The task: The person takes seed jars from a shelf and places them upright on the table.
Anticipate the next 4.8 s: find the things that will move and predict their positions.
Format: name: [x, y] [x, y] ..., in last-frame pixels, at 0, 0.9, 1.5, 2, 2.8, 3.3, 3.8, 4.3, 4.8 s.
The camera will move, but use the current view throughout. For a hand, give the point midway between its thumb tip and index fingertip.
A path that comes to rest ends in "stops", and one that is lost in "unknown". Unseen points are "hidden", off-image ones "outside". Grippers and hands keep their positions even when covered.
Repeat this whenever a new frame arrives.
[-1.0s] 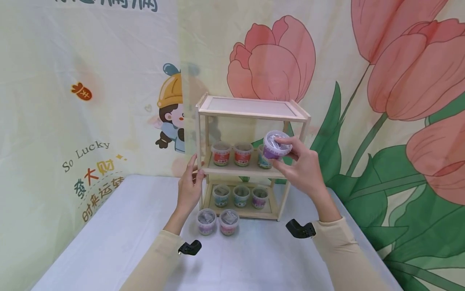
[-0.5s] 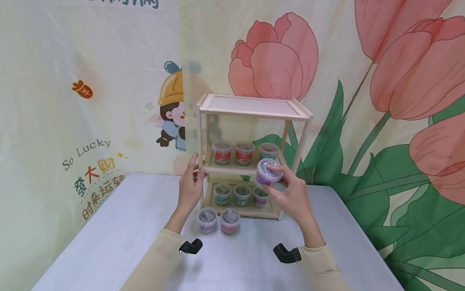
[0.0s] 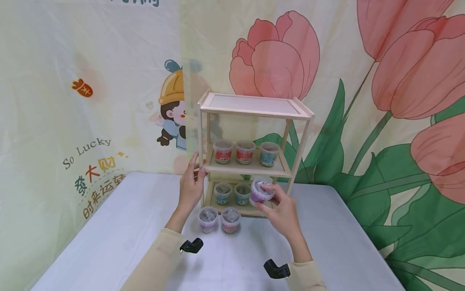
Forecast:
seed jar with purple label: [262, 192] [255, 212] [253, 220] [252, 221] stops
right hand: [257, 196] [250, 218] [248, 225] [248, 226] [248, 210] [238, 180] [228, 163] [220, 156] [216, 155]

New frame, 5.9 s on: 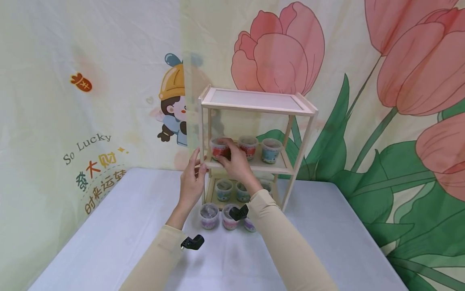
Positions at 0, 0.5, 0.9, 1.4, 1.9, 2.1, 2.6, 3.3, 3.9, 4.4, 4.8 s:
seed jar with red label: [220, 149] [221, 149] [218, 151] [218, 153] [223, 155] [227, 156] [241, 158] [265, 161] [280, 165] [287, 168] [293, 179]
right hand: [216, 148] [215, 149] [213, 152] [213, 155] [218, 159] [222, 160] [237, 163] [262, 166] [276, 169] [284, 172] [292, 184]

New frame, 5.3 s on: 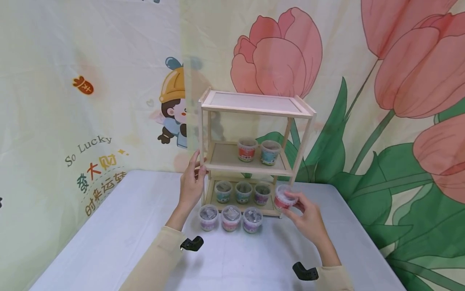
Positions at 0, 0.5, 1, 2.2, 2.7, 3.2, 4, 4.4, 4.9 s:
seed jar with red label: [286, 198] [282, 208] [278, 215] [274, 222] stops
right hand: [282, 203] [279, 213] [275, 221] [272, 226] [272, 222] [271, 200] [250, 162] [245, 156] [240, 151]

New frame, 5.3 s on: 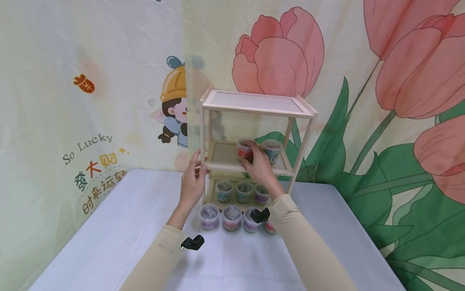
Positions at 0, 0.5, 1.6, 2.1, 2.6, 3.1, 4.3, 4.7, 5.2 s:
seed jar with red label: [246, 150] [244, 151] [244, 154] [245, 156] [248, 158] [260, 161] [282, 167] [289, 169] [296, 178]
right hand: [240, 150] [239, 152] [238, 156] [239, 158] [243, 161] [254, 165] [278, 172] [284, 174] [293, 183]

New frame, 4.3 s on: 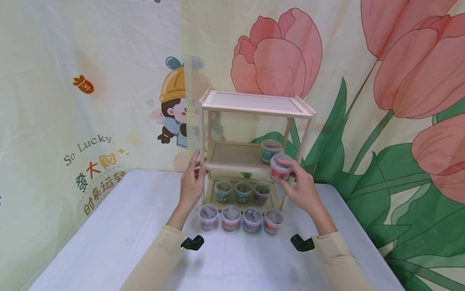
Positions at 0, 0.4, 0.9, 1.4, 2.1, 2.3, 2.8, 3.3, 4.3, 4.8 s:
seed jar with red label: [281, 167] [288, 169] [294, 177] [300, 193] [299, 213] [297, 216] [295, 221] stops
right hand: [277, 172] [282, 174] [292, 183] [297, 200] [295, 219] [294, 221] [291, 225] [291, 227] [291, 210] [279, 180]

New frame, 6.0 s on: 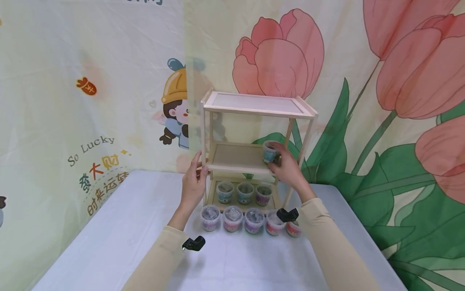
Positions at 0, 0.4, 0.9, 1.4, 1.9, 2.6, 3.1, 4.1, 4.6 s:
seed jar with blue label: [272, 152] [272, 152] [270, 154] [269, 157] [268, 159] [266, 162] [260, 165] [232, 186] [222, 206]
right hand: [268, 152] [267, 153] [266, 155] [263, 159] [264, 162] [261, 165] [255, 169] [225, 191] [216, 212]

